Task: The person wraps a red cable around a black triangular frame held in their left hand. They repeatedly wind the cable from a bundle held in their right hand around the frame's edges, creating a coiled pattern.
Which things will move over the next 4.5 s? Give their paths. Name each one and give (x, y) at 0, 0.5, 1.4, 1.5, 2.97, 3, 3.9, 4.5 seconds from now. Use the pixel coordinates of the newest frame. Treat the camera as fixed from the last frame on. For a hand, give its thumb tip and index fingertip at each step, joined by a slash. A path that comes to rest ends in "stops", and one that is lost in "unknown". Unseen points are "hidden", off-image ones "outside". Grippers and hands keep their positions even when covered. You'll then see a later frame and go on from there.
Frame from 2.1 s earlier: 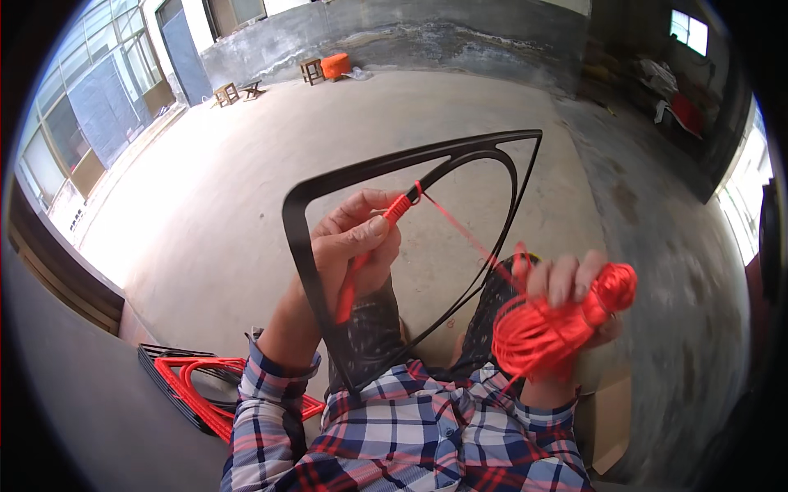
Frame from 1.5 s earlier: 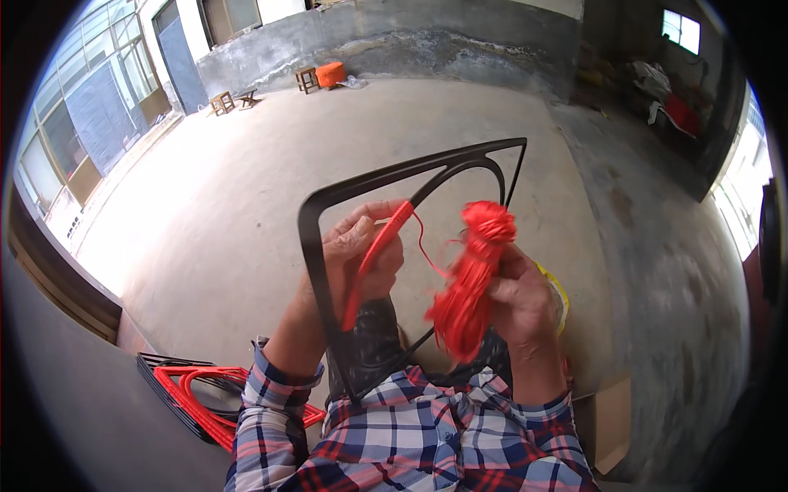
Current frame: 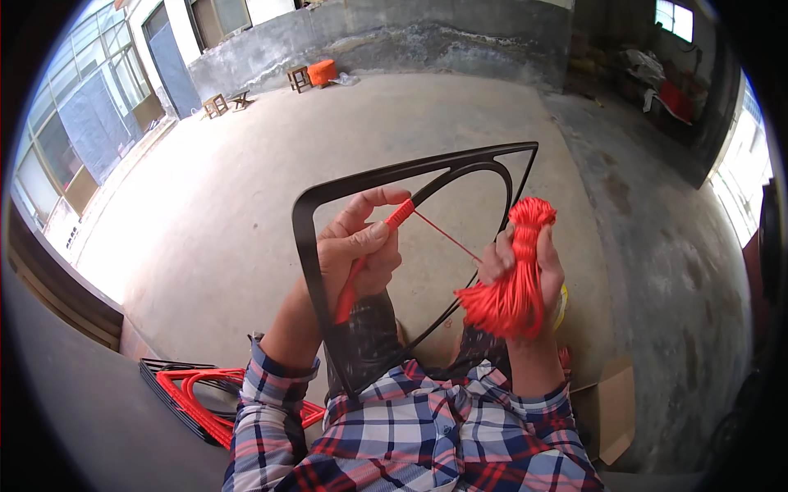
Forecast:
black triangular frame: (406, 246) (442, 224) (401, 228) (391, 228) (373, 231) (374, 230) (413, 228) (428, 241)
bundle of red cord: (515, 277) (438, 230) (485, 195) (499, 218) (453, 269) (455, 265) (412, 244) (420, 210)
left hand: (381, 222)/(402, 193) (427, 223)/(441, 199) (375, 217)/(414, 202) (374, 224)/(396, 196) (340, 183)/(359, 201) (339, 188)/(358, 198) (388, 226)/(420, 209) (345, 208)/(428, 219)
right hand: (548, 231)/(509, 235) (457, 213)/(466, 186) (527, 193)/(501, 176) (539, 196)/(514, 184) (477, 212)/(434, 226) (484, 209)/(443, 221) (428, 217)/(433, 187) (478, 202)/(459, 189)

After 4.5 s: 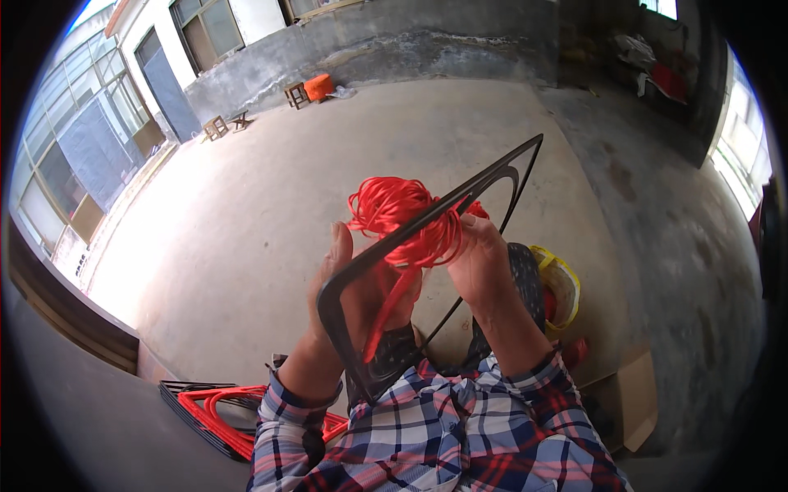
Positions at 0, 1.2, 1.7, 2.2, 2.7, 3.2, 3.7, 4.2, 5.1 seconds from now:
black triangular frame: (419, 252) (393, 251) (450, 290) (384, 257) (355, 256) (360, 256) (410, 247) (437, 270) (341, 259)
bundle of red cord: (412, 221) (412, 296) (446, 294) (504, 275) (549, 332) (525, 282) (405, 260) (435, 243) (545, 292)
left hand: (336, 228)/(418, 230) (312, 227)/(383, 217) (401, 293)/(429, 252) (321, 229)/(382, 223) (308, 228)/(324, 204) (315, 229)/(331, 208) (384, 239)/(414, 222) (409, 270)/(429, 241) (294, 234)/(309, 213)
right hand: (469, 208)/(449, 197) (411, 282)/(406, 232) (481, 223)/(414, 232) (537, 232)/(505, 228) (592, 286)/(549, 302) (537, 238)/(511, 245) (416, 242)/(422, 217) (474, 203)/(450, 201) (569, 244)/(536, 253)

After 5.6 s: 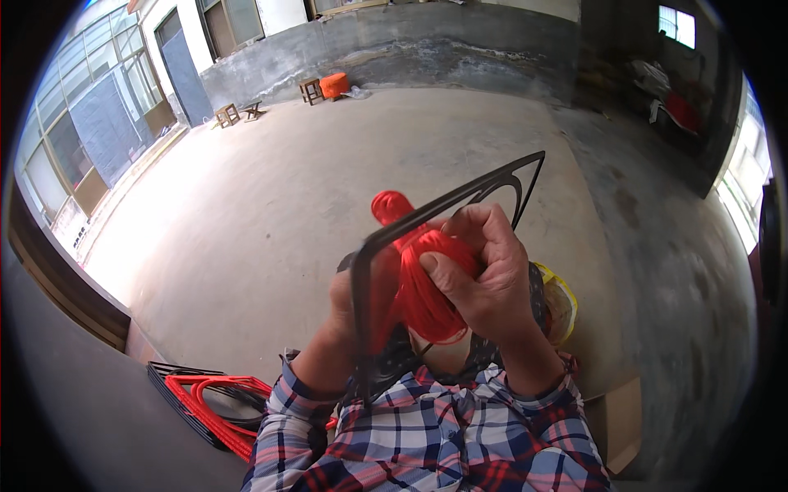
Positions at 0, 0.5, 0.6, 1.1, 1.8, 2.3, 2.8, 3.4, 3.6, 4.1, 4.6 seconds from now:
black triangular frame: (431, 258) (466, 304) (450, 277) (386, 258) (427, 259) (493, 322) (413, 266) (407, 263) (427, 259) (488, 312) (434, 273)
bundle of red cord: (425, 268) (462, 281) (456, 233) (560, 337) (427, 277) (467, 309) (535, 285) (462, 278) (441, 293) (460, 307) (500, 237)
left hand: (371, 228)/(432, 222) (381, 258)/(458, 250) (360, 232)/(459, 246) (360, 239)/(381, 207) (362, 234)/(427, 225) (448, 290)/(460, 253) (393, 245)/(427, 224) (372, 235)/(408, 214) (390, 242)/(432, 223) (428, 289)/(456, 251) (408, 256)/(449, 235)
right hand: (430, 261)/(442, 230) (497, 220)/(451, 218) (512, 217)/(479, 207) (606, 297)/(571, 294) (445, 276)/(454, 226) (501, 233)/(449, 231) (577, 254)/(538, 236) (488, 268)/(470, 229) (449, 269)/(463, 227) (503, 231)/(467, 238) (543, 243)/(525, 219)

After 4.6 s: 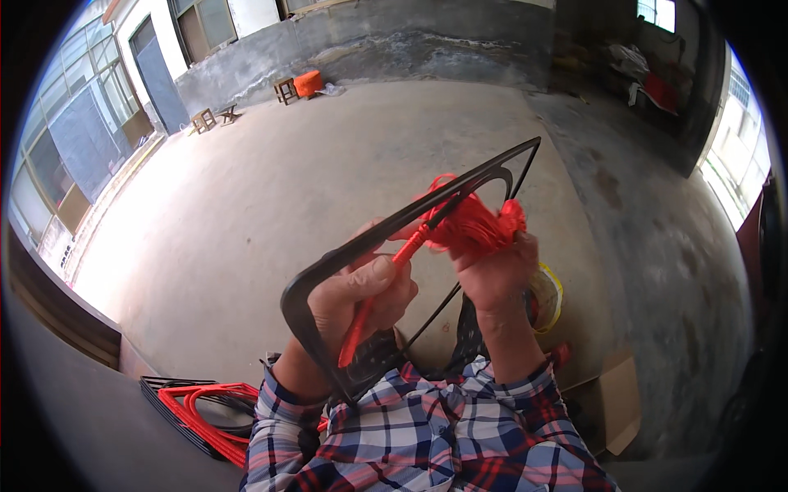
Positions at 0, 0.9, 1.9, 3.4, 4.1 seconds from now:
black triangular frame: (404, 264) (392, 245) (430, 274) (372, 275) (408, 268)
bundle of red cord: (474, 224) (485, 305) (399, 288) (521, 264) (412, 274)
left hand: (374, 250)/(418, 225) (360, 240)/(375, 207) (370, 275)/(398, 235) (361, 249)/(377, 215) (409, 262)/(433, 238)
right hand: (519, 227)/(498, 203) (520, 268)/(474, 274) (418, 263)/(409, 241) (547, 225)/(523, 224) (473, 238)/(455, 224)

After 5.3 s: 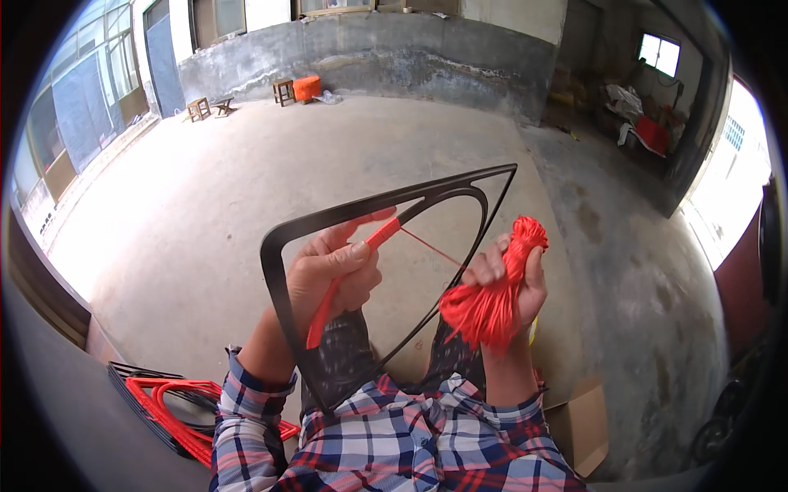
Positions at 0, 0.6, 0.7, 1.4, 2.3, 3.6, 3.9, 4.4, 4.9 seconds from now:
black triangular frame: (376, 271) (408, 265) (412, 266) (430, 283) (340, 268) (454, 316) (421, 300) (334, 267) (332, 261)
bundle of red cord: (495, 289) (414, 266) (417, 266) (454, 233) (514, 277) (431, 322) (429, 239) (537, 335) (452, 346)
left hand: (362, 236)/(388, 212) (383, 227)/(421, 229) (396, 231)/(427, 234) (374, 226)/(455, 243) (303, 225)/(329, 206) (412, 308)/(428, 271) (349, 250)/(443, 275) (297, 251)/(321, 216) (285, 215)/(314, 219)
right hand: (538, 248)/(507, 243) (423, 273)/(435, 223) (421, 253)/(441, 209) (483, 227)/(465, 215) (544, 247)/(520, 234) (465, 254)/(412, 265) (480, 244)/(455, 229) (582, 287)/(551, 305) (461, 302)/(429, 318)

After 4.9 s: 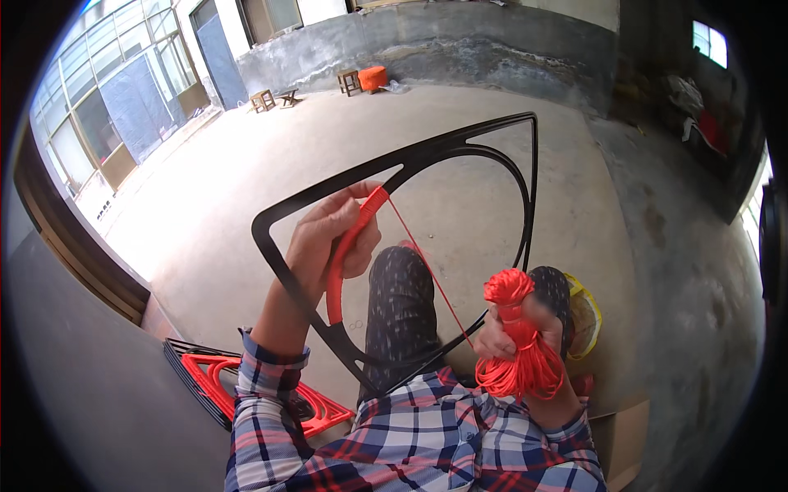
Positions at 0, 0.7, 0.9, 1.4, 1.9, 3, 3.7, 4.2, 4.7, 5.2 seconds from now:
black triangular frame: (400, 240) (399, 248) (414, 253) (420, 266) (450, 246) (498, 230) (409, 234) (455, 227) (526, 279) (471, 233)
bundle of red cord: (520, 342) (520, 346) (517, 351) (514, 357) (519, 276) (531, 234) (588, 331) (498, 302) (507, 277) (579, 273)
left hand: (350, 188)/(382, 195) (366, 192)/(385, 227) (376, 195)/(412, 222) (401, 213)/(410, 250) (418, 206)/(449, 208) (417, 155)/(513, 195) (368, 196)/(396, 172) (387, 168)/(462, 181) (493, 248)/(502, 209) (428, 173)/(484, 189)
right hand: (534, 293)/(499, 309) (536, 305)/(496, 315) (530, 311)/(494, 323) (529, 327)/(492, 328) (533, 270)/(511, 229) (583, 213)/(558, 203) (636, 277)/(595, 292) (510, 313)/(492, 230) (569, 199)/(523, 197) (630, 239)/(593, 221)

